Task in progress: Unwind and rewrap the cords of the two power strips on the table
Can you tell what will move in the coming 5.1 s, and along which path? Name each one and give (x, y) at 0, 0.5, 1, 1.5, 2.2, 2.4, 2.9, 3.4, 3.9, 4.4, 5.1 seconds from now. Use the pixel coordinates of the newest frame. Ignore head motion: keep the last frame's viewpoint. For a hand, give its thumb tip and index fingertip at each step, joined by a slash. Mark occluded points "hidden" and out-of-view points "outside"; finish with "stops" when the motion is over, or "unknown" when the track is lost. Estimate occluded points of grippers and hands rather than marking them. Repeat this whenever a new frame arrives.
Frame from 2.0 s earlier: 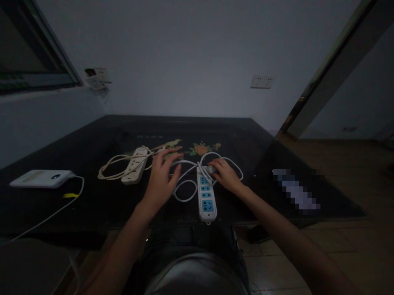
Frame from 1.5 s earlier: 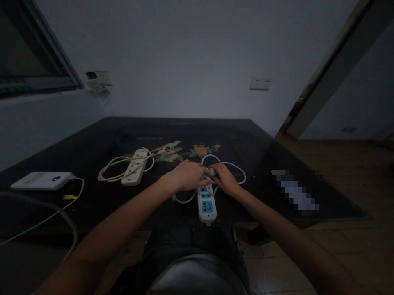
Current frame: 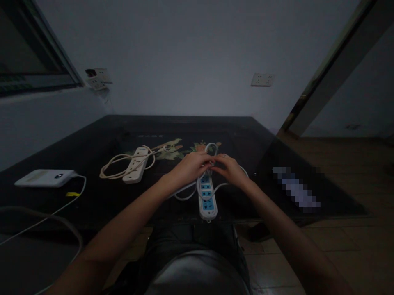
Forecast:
left hand: (211, 165)/(215, 165) (210, 159)/(216, 156) (204, 154)/(207, 152) (201, 156)/(203, 155) (197, 156)/(198, 154) (198, 158)/(200, 154) (197, 168)/(202, 159) (184, 159)/(191, 151) (193, 158)/(195, 158) (211, 168)/(218, 159) (226, 184)/(220, 164)
right hand: (211, 168)/(207, 162) (214, 164)/(206, 157) (208, 172)/(208, 153) (207, 198)/(202, 182) (208, 186)/(196, 186) (212, 181)/(200, 180) (238, 171)/(243, 158) (297, 163)/(300, 165) (258, 158)/(259, 153) (214, 167)/(219, 155) (221, 166)/(219, 164)

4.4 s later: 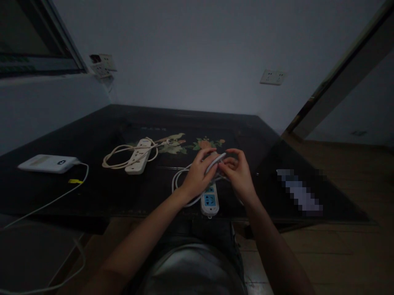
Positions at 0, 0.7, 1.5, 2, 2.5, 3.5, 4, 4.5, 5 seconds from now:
white power strip with blue sockets and cord: (209, 188) (211, 188) (212, 187) (211, 188) (208, 187) (208, 188) (208, 188) (207, 187) (205, 180)
left hand: (217, 165)/(224, 156) (231, 181)/(226, 161) (245, 189)/(246, 180) (227, 179)/(226, 156) (179, 178)/(180, 171) (189, 166)/(193, 163) (197, 163)/(196, 159) (165, 151)/(162, 148) (158, 170)/(158, 167)
right hand: (219, 164)/(225, 152) (227, 163)/(225, 161) (238, 143)/(232, 137) (294, 120)/(289, 116) (247, 148)/(248, 138) (204, 171)/(197, 165) (201, 165)/(199, 166) (222, 162)/(224, 168) (239, 178)/(232, 178)

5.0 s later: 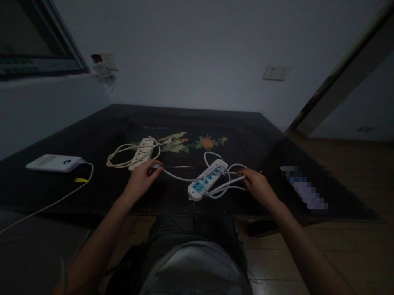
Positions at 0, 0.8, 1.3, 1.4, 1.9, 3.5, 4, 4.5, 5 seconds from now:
white power strip with blue sockets and cord: (208, 179) (209, 180) (210, 177) (212, 177) (216, 179) (239, 184) (231, 175) (194, 152) (184, 156)
left hand: (161, 168)/(161, 165) (198, 190)/(194, 174) (213, 195)/(205, 176) (213, 195)/(208, 174) (215, 199)/(212, 170) (228, 212)/(204, 158) (217, 208)/(181, 148) (187, 176)/(164, 138) (184, 165)/(164, 146)
right hand: (242, 176)/(235, 176) (258, 190)/(252, 182) (233, 182)/(231, 169) (231, 185)/(232, 169) (232, 186)/(235, 174) unknown

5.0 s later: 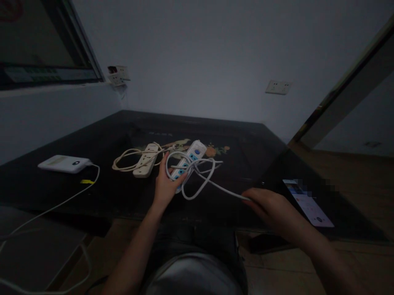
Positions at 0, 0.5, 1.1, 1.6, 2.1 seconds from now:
white power strip with blue sockets and cord: (187, 163) (209, 183) (194, 178) (179, 177) (172, 168)
left hand: (187, 173)/(169, 152) (202, 197)/(192, 166) (184, 183)/(173, 168) (172, 180)/(163, 168) (166, 166)/(163, 158)
right hand: (245, 200)/(242, 203) (226, 148)/(225, 150) (220, 163)/(213, 163) (202, 163)/(199, 160) (188, 148)/(186, 151)

